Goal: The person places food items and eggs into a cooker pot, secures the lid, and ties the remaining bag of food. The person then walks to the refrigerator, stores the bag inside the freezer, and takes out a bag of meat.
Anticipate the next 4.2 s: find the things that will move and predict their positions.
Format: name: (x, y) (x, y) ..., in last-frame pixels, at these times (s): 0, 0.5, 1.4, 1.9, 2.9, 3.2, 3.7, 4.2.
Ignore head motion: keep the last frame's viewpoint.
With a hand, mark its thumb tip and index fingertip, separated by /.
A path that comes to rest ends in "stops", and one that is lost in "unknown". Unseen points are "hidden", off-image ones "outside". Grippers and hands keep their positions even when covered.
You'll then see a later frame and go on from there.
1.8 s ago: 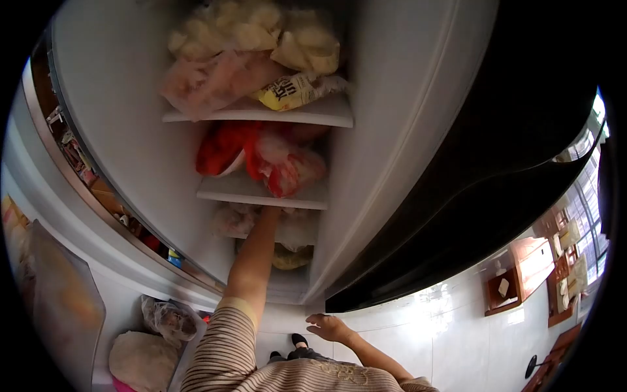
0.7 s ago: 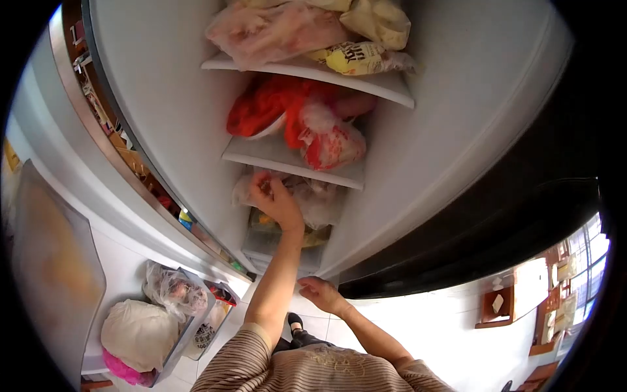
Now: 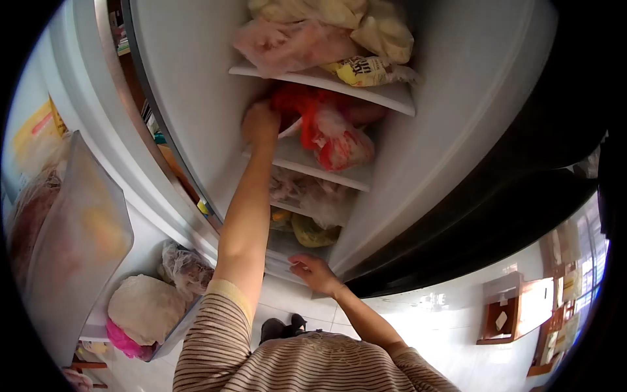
clear bag of dumplings: hidden hidden hidden hidden hidden (312, 186) (287, 192) (277, 215)
clear bag of brownish frozen food: (328, 201) (328, 201) (331, 203) (333, 204) (336, 211) (331, 217) (334, 213) (325, 203)
left hand: (274, 113)/(267, 101) (265, 66)/(266, 68) (313, 164)/(313, 157) (319, 155)/(318, 152) (307, 173)/(307, 172) (296, 187)/(292, 182) (261, 194)/(262, 187) (258, 208)/(269, 199)
right hand: (292, 270)/(290, 260) (291, 239)/(289, 230) (328, 179)/(335, 172) (324, 193)/(335, 188) (325, 223)/(338, 220) (328, 225)/(344, 221) (335, 219)/(346, 217) (315, 177)/(321, 172)

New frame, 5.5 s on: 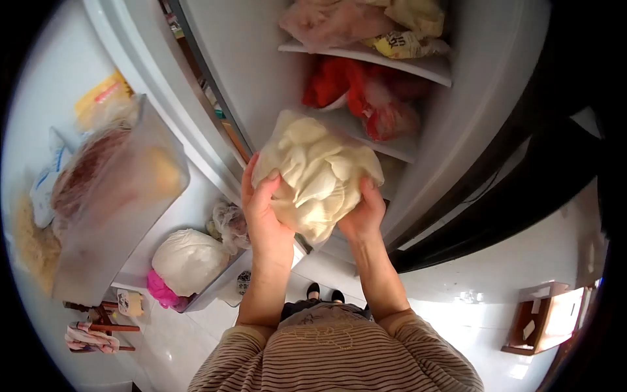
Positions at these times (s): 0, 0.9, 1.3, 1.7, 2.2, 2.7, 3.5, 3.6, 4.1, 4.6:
clear bag of dumplings: (315, 174) (283, 52) hidden outside outside hidden hidden hidden hidden hidden
small knotted bag of dumplings: (416, 16) (416, 16) (416, 16) (416, 16) (416, 16) (416, 16) (416, 16) (416, 16) (406, 1) outside
left hand: (273, 173)/(261, 151) (226, 87)/(192, 66) unknown
right hand: (368, 177)/(341, 153) (273, 179)/(382, 87) unknown

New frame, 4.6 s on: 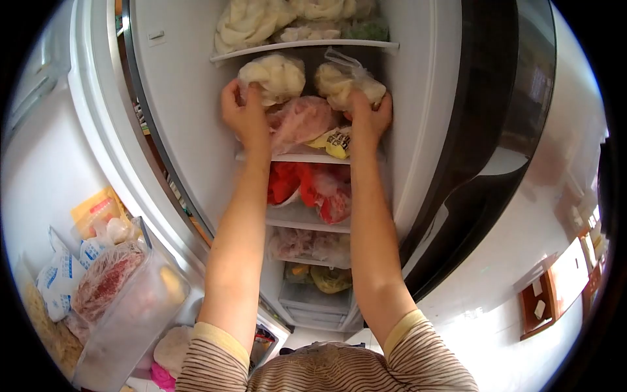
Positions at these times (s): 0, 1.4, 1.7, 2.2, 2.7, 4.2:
small knotted bag of dumplings: (348, 85) (351, 99) (353, 96) (346, 97) outside outside
large bag of dumplings: (271, 78) (284, 90) (288, 89) (263, 85) (230, 101) (276, 93)
left hand: (254, 85)/(239, 78) (294, 139)/(265, 98) (308, 113)/(277, 72) (251, 92)/(231, 89) (211, 117)/(199, 120) (288, 116)/(251, 87)
right hand: (354, 91)/(369, 84) (335, 107)/(369, 99) (350, 99)/(375, 95) (360, 110)/(387, 108) outside outside

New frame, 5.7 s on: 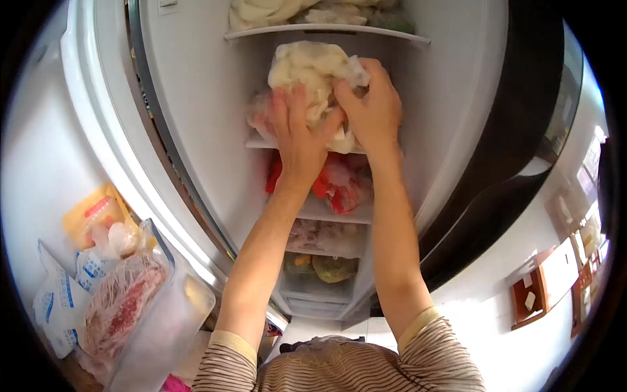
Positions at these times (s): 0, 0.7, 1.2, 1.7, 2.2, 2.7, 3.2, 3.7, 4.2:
large bag of dumplings: (313, 83) (365, 24) outside outside outside outside outside outside outside
left hand: (321, 124)/(337, 107) (380, 97)/(297, 53) (351, 23)/(306, 5) outside outside outside outside outside (302, 6)/outside
right hand: (339, 84)/(359, 64) (430, 15)/(453, 18) (384, 27)/(431, 7) outside outside (290, 17)/outside (299, 82)/(302, 63) (319, 259)/(317, 251) (332, 278)/(330, 272)

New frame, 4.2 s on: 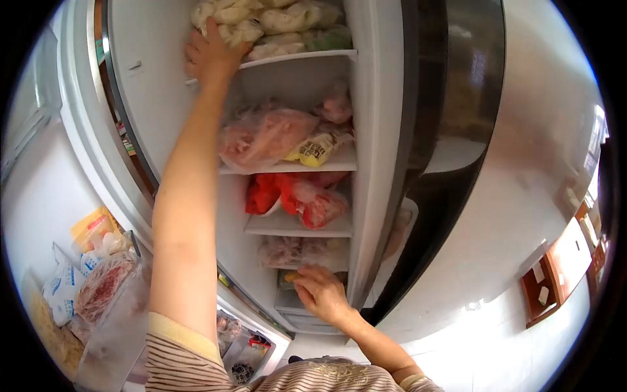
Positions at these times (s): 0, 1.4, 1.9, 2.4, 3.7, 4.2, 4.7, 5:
pink bag of meat: (267, 137) (267, 132) (258, 143) (268, 135) (298, 307) (300, 317) (289, 316) (288, 316)
clear bag of meat with red trim: (257, 108) (257, 108) (257, 108) (257, 108) (257, 108) (262, 115) (265, 102) (269, 99)
yellow printed food packet: (317, 149) (317, 149) (317, 149) (308, 147) (297, 144) stops
left hand: (248, 43)/(212, 21) (282, 127)/(261, 118) (271, 146)/(244, 132) (254, 110)/(244, 113) (288, 298)/(279, 305) (291, 308)/(283, 318) (284, 307)/(278, 316) (286, 306)/(279, 303)
right hand: (299, 287)/(297, 281) (294, 308)/(291, 303) (294, 289)/(293, 272) (299, 155)/(303, 137) (291, 152)/(297, 136) (236, 126)/(240, 111) (251, 97)/(265, 88) (274, 82)/(288, 77)

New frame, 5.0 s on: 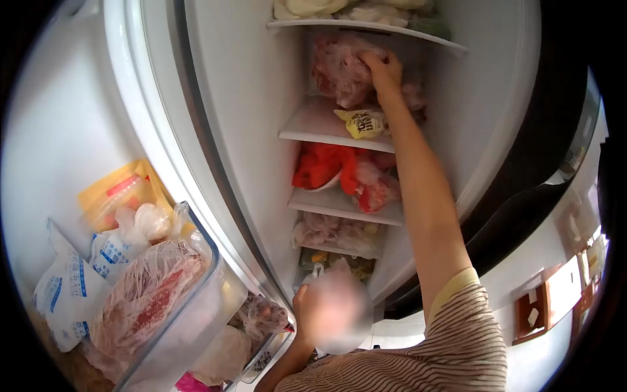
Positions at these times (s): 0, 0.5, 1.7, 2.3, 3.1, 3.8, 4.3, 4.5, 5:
pink bag of meat: (335, 306) (338, 312) (359, 358) outside outside outside outside outside outside
clear bag of meat with red trim: (345, 69) (357, 77) (388, 326) outside outside outside outside outside outside
freezer door with clear bins: (122, 250) (122, 250) (122, 250) (122, 250) (122, 250) (122, 250) (128, 208) (136, 196) (151, 229)
left hand: (330, 294)/(322, 290) (331, 298)/(326, 294) (345, 332)/(331, 310) outside/(303, 385) outside outside outside outside outside
right hand: (361, 52)/(370, 51) (398, 69)/(383, 60) (404, 323)/(398, 289) outside outside outside outside/(153, 389) (156, 373)/(144, 357) outside

